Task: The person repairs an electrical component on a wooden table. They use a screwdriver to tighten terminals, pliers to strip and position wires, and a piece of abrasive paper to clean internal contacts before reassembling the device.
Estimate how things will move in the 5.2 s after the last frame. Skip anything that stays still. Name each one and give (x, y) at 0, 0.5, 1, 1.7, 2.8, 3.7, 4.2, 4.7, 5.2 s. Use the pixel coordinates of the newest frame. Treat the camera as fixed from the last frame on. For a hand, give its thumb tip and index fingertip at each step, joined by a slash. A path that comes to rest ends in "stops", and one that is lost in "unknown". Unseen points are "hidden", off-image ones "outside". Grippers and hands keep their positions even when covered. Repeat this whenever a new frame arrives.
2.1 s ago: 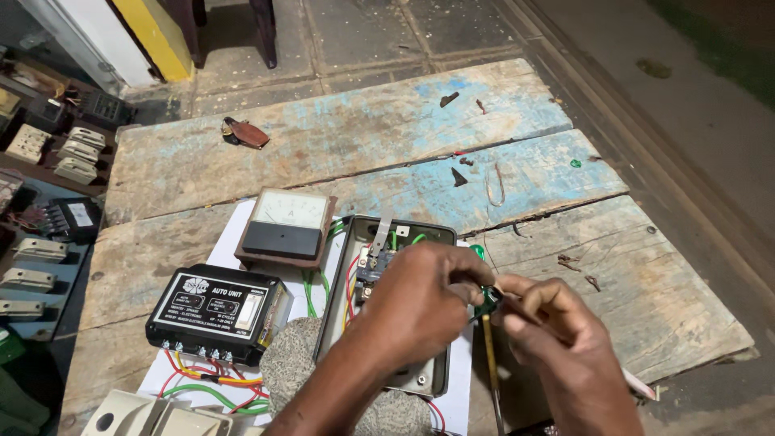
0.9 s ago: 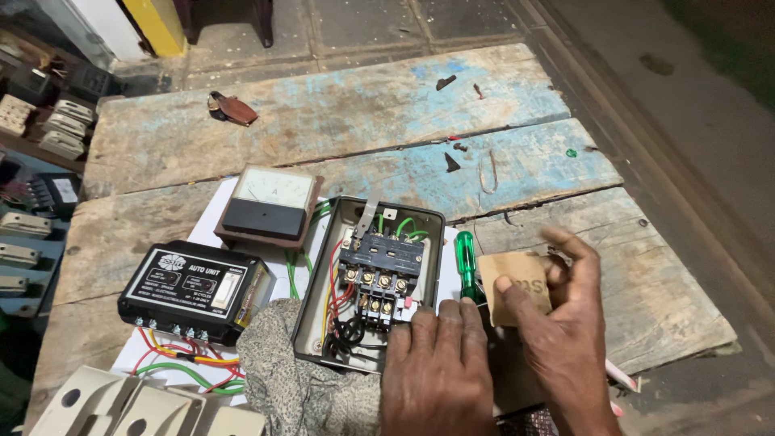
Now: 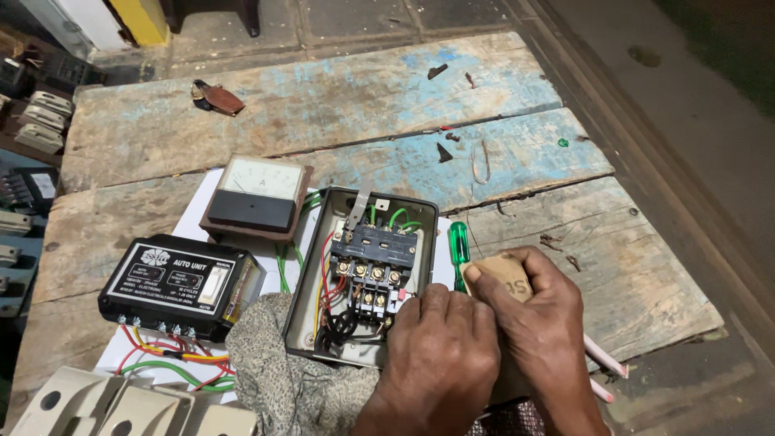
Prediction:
red abrasive paper with tan backing: (503, 281) (510, 294) (509, 293) (507, 281) (500, 280) (532, 298) (493, 304) (499, 294) (488, 301)
left hand: (479, 339)/(471, 311) (482, 339)/(475, 305) (478, 343)/(473, 315) (479, 344)/(474, 316) (475, 336)/(471, 318) (468, 337)/(468, 320) (461, 333)/(464, 315) (456, 345)/(466, 307) (456, 331)/(468, 307)
right hand: (475, 273)/(485, 270) (485, 284)/(495, 283) (485, 284)/(500, 283) (482, 275)/(497, 279) (473, 273)/(486, 277) (529, 292)/(532, 255) (529, 281)/(495, 288) (512, 292)/(492, 283) (502, 296)/(482, 291)

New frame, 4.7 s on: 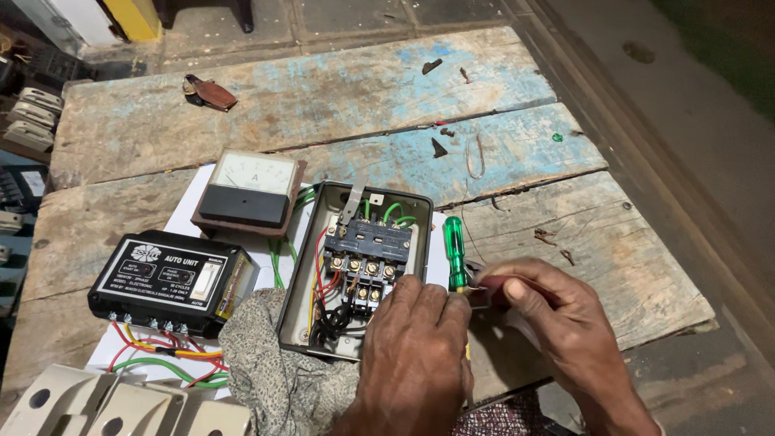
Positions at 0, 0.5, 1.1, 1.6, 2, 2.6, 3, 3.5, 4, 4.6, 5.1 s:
red abrasive paper with tan backing: (493, 289) (482, 296) (480, 297) (477, 297) (476, 301) (482, 296) (486, 298) (486, 300) stops
left hand: (449, 341)/(459, 302) (449, 327)/(461, 302) (451, 331)/(461, 306) (448, 331)/(460, 306) (440, 329)/(453, 313) (450, 333)/(455, 310) stops
right hand: (505, 287)/(486, 278) (496, 292)/(476, 286) (505, 294)/(482, 288) (503, 294)/(479, 291) (498, 291)/(476, 292) (499, 280)/(477, 278) (512, 279)/(488, 278) (512, 282)/(490, 280) (498, 290)/(480, 294) (510, 295)/(489, 293) (501, 299)/(480, 292)

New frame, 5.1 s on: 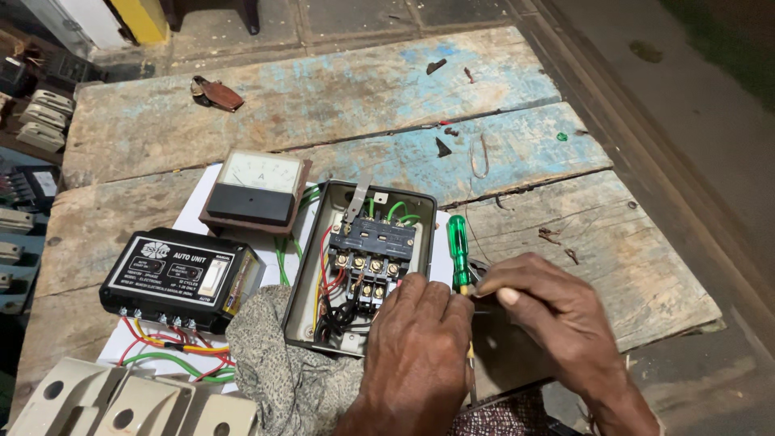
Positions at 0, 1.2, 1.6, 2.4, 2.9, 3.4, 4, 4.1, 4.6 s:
red abrasive paper with tan backing: (483, 299) (485, 292) (487, 284) (559, 239) (528, 250) (523, 247) (531, 267) (530, 273) (529, 284)
black wire: hidden (486, 306) (485, 304) (479, 306) (474, 289) stops
left hand: (450, 330)/(460, 309) (454, 332)/(460, 309) (452, 325)/(462, 301) (442, 335)/(449, 316) (440, 331)/(451, 287) (437, 336)/(449, 299) stops
right hand: (504, 297)/(483, 290) (496, 267)/(481, 262) (497, 259)/(482, 253) (584, 222)/(574, 211) (535, 239)/(528, 233) (530, 233)/(530, 248) (535, 256)/(535, 242) (531, 263)/(532, 255) (532, 271)/(525, 269)

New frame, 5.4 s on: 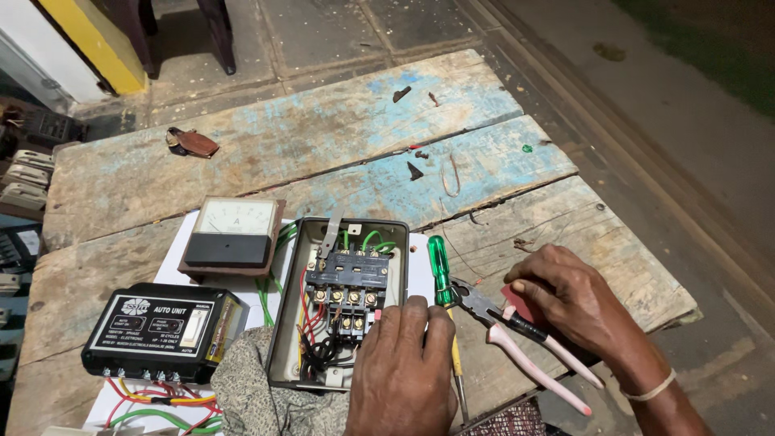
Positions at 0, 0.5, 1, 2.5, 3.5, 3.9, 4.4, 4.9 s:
red abrasive paper with tan backing: (521, 299) (525, 303) (504, 296) (517, 289) stops
green-handled screwdriver with yellow shaft: (449, 317) (449, 317) (449, 317) (554, 255) (418, 233) (416, 221) (440, 218) (471, 274)
black wire: (454, 305) (455, 304) (452, 305) (427, 316) (393, 286) (394, 274) (410, 279) (415, 287)
left hand: (437, 346)/(438, 314) (439, 347)/(436, 314) (433, 353)/(436, 316) (357, 314)/(362, 287) (352, 246)/(374, 229) (373, 244)/(389, 241) (385, 251)/(408, 238) (414, 262)/(433, 255)
right hand: (512, 287)/(512, 279) (527, 290)/(516, 283) (501, 279)/(495, 261) (591, 146)/(569, 186) (394, 253)/(401, 247) (386, 245)/(405, 242) (410, 237)/(427, 243) (442, 286)/(451, 295)

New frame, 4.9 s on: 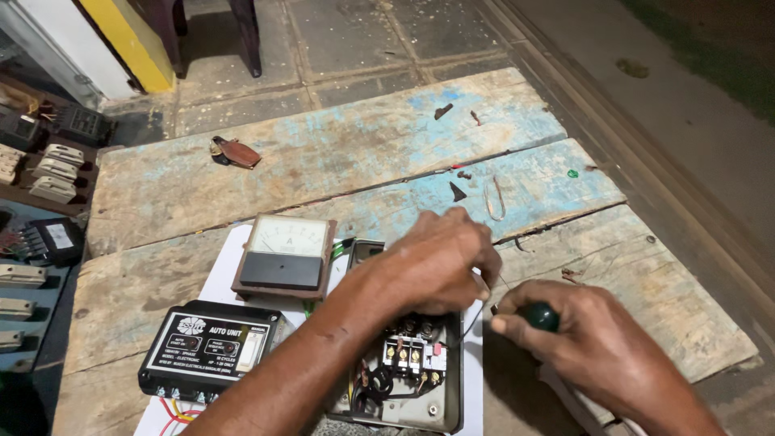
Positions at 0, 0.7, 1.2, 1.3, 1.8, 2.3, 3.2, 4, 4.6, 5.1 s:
green-handled screwdriver with yellow shaft: (536, 319) (500, 338) (625, 295) (637, 263) (546, 209) (523, 198) (489, 218) (467, 223) (473, 205) (475, 209)
black wire: (470, 325) hidden hidden hidden hidden (475, 310) stops
left hand: (468, 297)/(487, 289) (426, 262)/(431, 273) (435, 275)/(434, 273) (436, 275)/(438, 271) (436, 262)/(444, 265) (439, 267)/(449, 265) (427, 261)/(445, 260) (426, 275)/(459, 272) (444, 277)/(443, 282) (451, 265)/(464, 270)
right hand: (496, 324)/(502, 332) (462, 339)/(473, 295) (650, 227)/(636, 250) (737, 203)/(732, 251) (721, 125)/(636, 180) (678, 108)/(605, 161) (598, 151)/(549, 199) (525, 121)/(497, 199) (492, 87)/(500, 205) (519, 87)/(470, 192)

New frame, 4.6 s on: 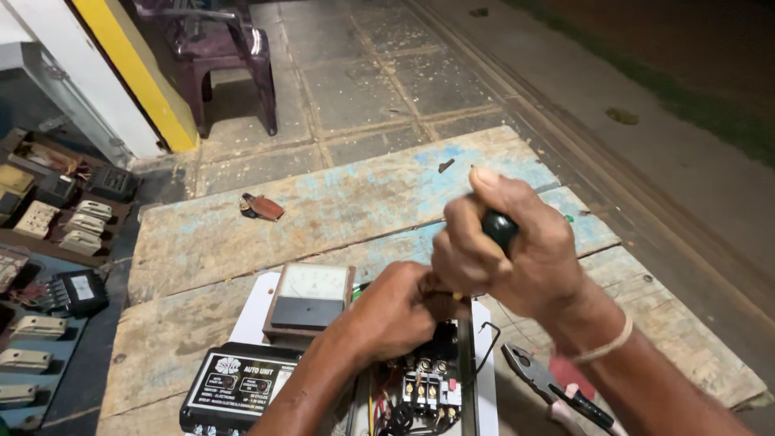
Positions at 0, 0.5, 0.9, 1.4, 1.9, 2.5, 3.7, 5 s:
green-handled screwdriver with yellow shaft: (482, 252) (483, 255) (479, 247) (470, 259) (481, 268) (519, 333) (500, 377) hidden
black wire: (488, 351) (488, 351) (488, 351) (488, 351) (488, 351) (488, 351) (468, 343) (466, 341)
left hand: (455, 318)/(454, 323) (462, 306)/(474, 310) (443, 311)/(475, 301) (459, 305)/(463, 306) (459, 314)/(481, 289) (433, 316)/(438, 311) (428, 310)/(434, 318) (437, 306)/(440, 310)
right hand: (490, 161)/(502, 252) (511, 161)/(478, 241) (513, 143)/(466, 226) (526, 151)/(455, 201) (506, 182)/(473, 228) (522, 266)/(517, 263) (462, 318)/(454, 312) (458, 316)/(452, 303)

